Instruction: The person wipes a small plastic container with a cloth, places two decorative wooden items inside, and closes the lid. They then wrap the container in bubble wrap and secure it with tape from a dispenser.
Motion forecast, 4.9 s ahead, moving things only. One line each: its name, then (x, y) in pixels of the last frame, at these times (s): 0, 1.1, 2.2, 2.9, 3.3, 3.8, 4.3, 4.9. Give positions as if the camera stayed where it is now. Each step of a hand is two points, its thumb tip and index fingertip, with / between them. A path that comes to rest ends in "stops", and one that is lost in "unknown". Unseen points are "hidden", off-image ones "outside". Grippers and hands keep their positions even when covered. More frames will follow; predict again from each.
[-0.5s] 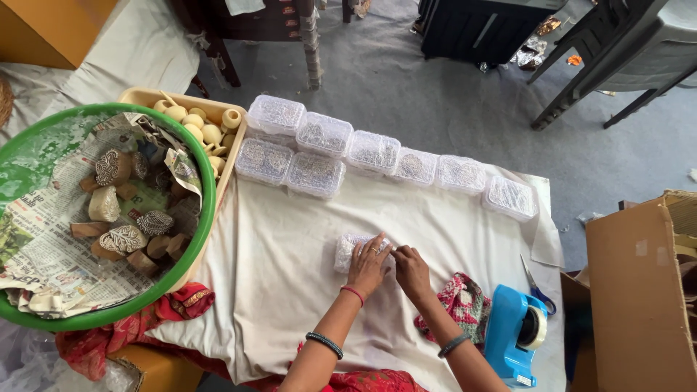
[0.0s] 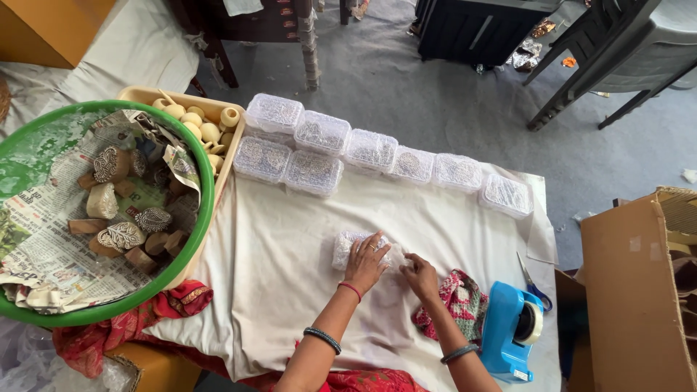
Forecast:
left hand: (386, 266)/(389, 244) (386, 265)/(389, 254) (377, 263)/(378, 233) (374, 250)/(372, 235) (374, 248)/(371, 234) (364, 242)/(366, 230) (362, 255)/(377, 249) (373, 258)/(376, 250)
right hand: (399, 269)/(406, 254) (411, 248)/(408, 254) (387, 250)/(387, 249) (396, 257)/(391, 249) (385, 250)/(387, 245) (379, 247)/(387, 248) (386, 253)/(389, 251) (374, 274)/(378, 274)

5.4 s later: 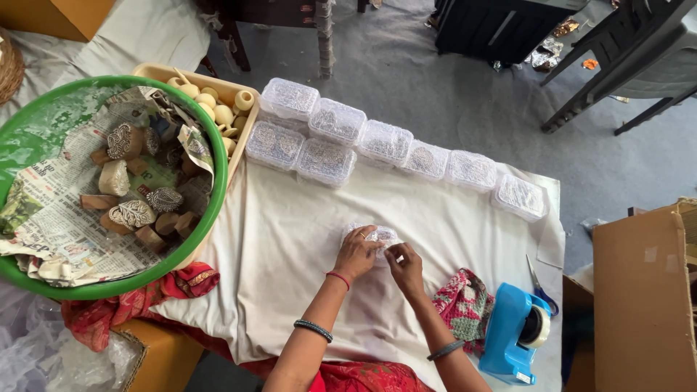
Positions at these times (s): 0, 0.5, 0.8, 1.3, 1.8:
right hand: (388, 252)/(391, 252) (381, 261)/(386, 250) (391, 248)/(394, 247) (387, 256)/(389, 248) (383, 275)/(382, 258)

